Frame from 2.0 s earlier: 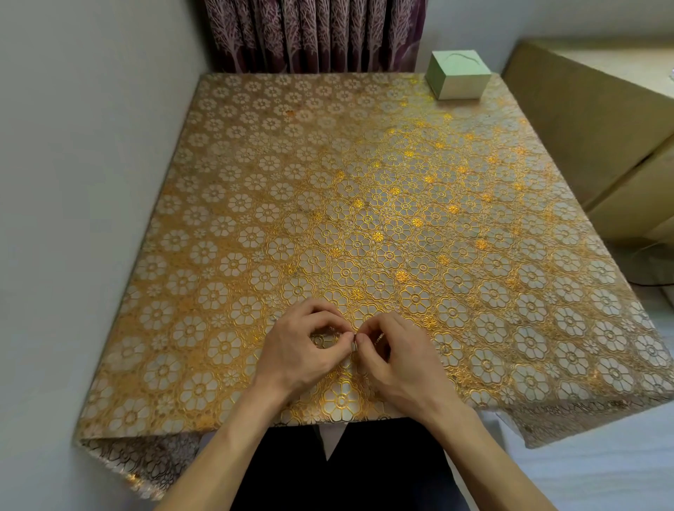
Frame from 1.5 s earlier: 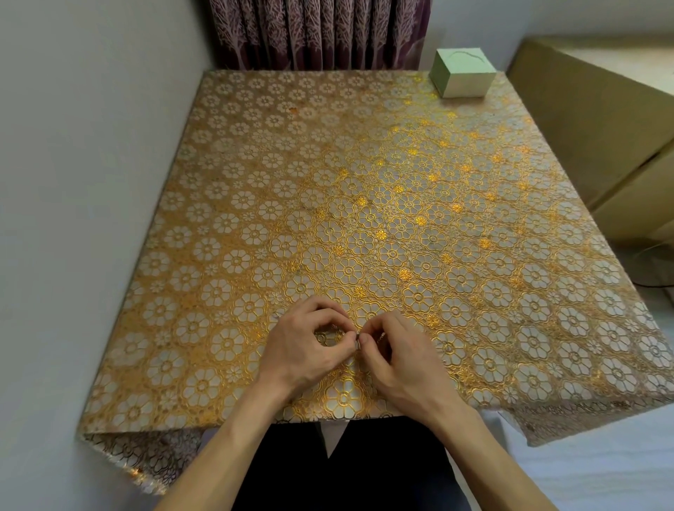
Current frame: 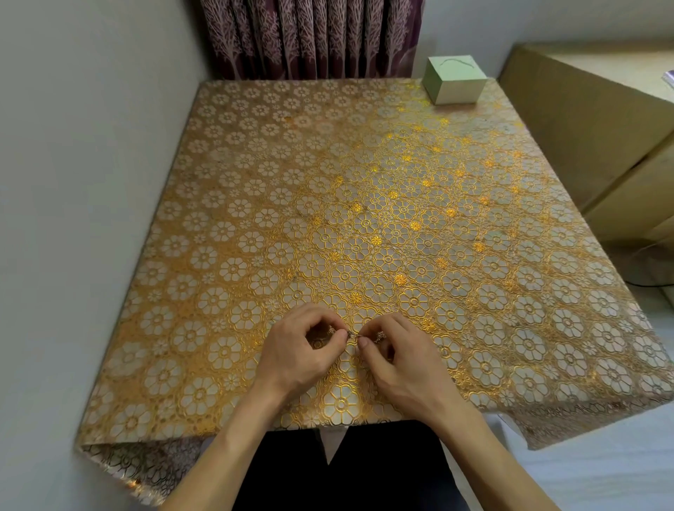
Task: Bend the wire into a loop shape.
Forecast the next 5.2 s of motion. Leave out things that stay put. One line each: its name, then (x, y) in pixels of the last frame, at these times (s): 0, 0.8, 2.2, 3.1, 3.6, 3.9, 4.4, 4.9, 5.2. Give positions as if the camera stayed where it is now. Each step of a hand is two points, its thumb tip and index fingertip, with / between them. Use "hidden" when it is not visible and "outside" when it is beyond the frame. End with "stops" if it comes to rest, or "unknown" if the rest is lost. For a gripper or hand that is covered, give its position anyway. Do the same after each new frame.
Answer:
left hand: (346, 330)/(345, 332) (351, 329)/(350, 330) (350, 332)/(348, 334) (347, 329)/(348, 330) (346, 327)/(350, 322) (334, 340)/(331, 334) (320, 349)/(306, 334) (354, 347)/(352, 331) (353, 339)/(351, 332)
right hand: (359, 339)/(360, 339) (369, 336)/(367, 318) (357, 338)/(358, 338) (358, 339)/(360, 340) (366, 333)/(369, 336) (366, 334)/(369, 335) (376, 341)/(378, 335) (361, 339)/(365, 331) (360, 338)/(365, 335)

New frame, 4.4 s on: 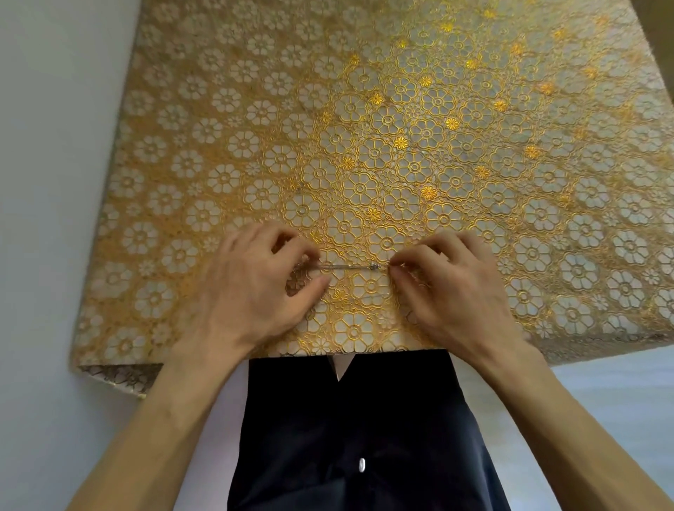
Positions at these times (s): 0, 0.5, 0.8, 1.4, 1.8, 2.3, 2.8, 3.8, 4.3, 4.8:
thin silver wire with small bead: (369, 268) (373, 267) (373, 265) (376, 262) (378, 259) (374, 258) (375, 257) (375, 254) (372, 257) (371, 262)
left hand: (330, 275)/(314, 257) (370, 272)/(368, 254) (369, 263)/(367, 255) (374, 263)/(367, 256) (373, 257)/(371, 252) (369, 255)/(371, 251) (373, 255)/(372, 246) (371, 255)/(367, 253) (368, 257)/(366, 254) (366, 259)/(363, 259)
right hand: (397, 265)/(399, 259) (379, 264)/(384, 254) (378, 262)/(383, 259) (386, 255)/(384, 259) (389, 258)/(388, 260) (383, 260)/(383, 250) (381, 255)/(380, 261) (381, 253)/(378, 252) (382, 255)/(380, 254) (380, 262)/(380, 266)

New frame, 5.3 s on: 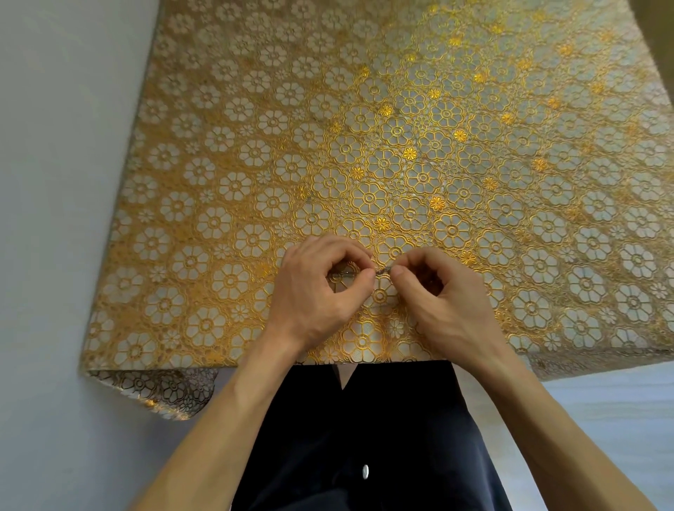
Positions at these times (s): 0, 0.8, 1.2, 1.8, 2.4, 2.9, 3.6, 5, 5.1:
thin silver wire with small bead: (382, 271) (382, 270) (377, 277) (376, 272) (377, 274) (380, 273) (378, 270) (376, 155) (378, 136)
left hand: (377, 268)/(375, 269) (379, 268)/(377, 268) (375, 268)/(374, 268) (378, 268)/(376, 267) (374, 264)/(372, 268) (374, 262)/(374, 268) (375, 265)/(375, 267) (336, 150)/(348, 147) (333, 129)/(340, 124)
right hand: (393, 269)/(392, 277) (389, 272)/(391, 273) (397, 275)/(398, 279) (378, 277)/(379, 269) (384, 278)/(387, 273) (389, 272)/(386, 272) (387, 268)/(385, 277) (404, 147)/(399, 163) (405, 130)/(401, 144)

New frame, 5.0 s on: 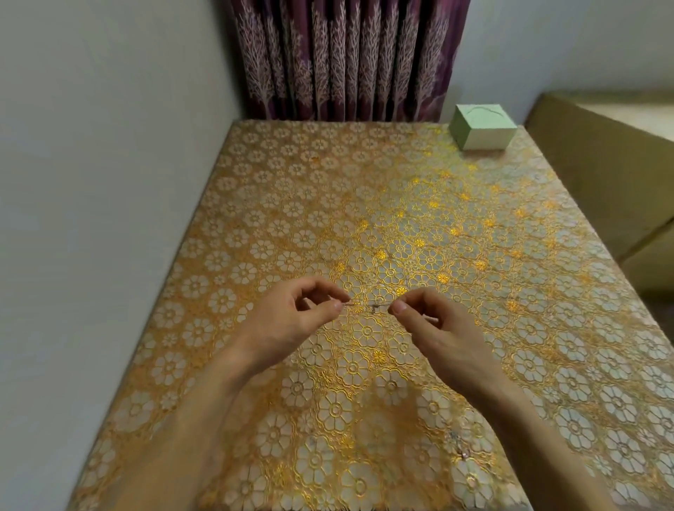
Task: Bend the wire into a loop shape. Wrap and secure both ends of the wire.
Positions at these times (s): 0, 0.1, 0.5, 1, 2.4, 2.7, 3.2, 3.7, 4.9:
thin silver wire with small bead: (372, 307) (374, 290) (360, 266) (359, 274) stops
left hand: (340, 301)/(349, 300) (338, 282)/(344, 280) (331, 256)/(338, 256) (354, 272)/(354, 263) (359, 260)/(358, 264) (359, 260)/(358, 264) (359, 258)/(358, 265) (360, 265)/(359, 265) (354, 263)/(352, 267)
right hand: (394, 302)/(390, 313) (395, 287)/(392, 296) (376, 269)/(375, 271) (375, 275)/(375, 269) (366, 268)/(365, 266) (366, 269)/(365, 268) (367, 267)/(369, 271) stops

